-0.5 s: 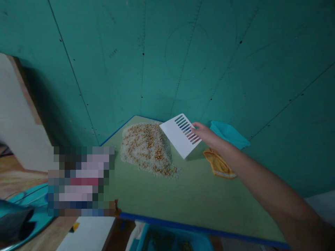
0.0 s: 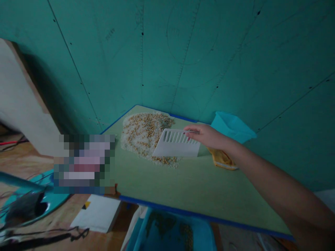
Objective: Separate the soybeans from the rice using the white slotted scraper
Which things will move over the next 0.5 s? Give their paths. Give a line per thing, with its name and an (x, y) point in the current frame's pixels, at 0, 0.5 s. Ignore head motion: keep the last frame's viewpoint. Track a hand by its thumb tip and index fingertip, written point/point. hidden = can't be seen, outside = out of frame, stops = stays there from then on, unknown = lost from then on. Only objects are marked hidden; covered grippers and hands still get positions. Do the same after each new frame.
white slotted scraper: (178, 144) (170, 149)
right hand: (186, 135)/(181, 133) (182, 141)/(176, 139)

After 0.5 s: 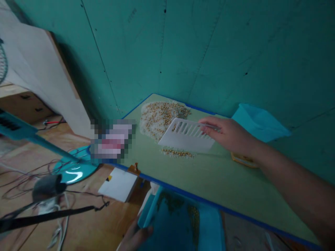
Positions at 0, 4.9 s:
white slotted scraper: (187, 136) (204, 190)
right hand: (201, 129)/(194, 127) (219, 173)/(214, 175)

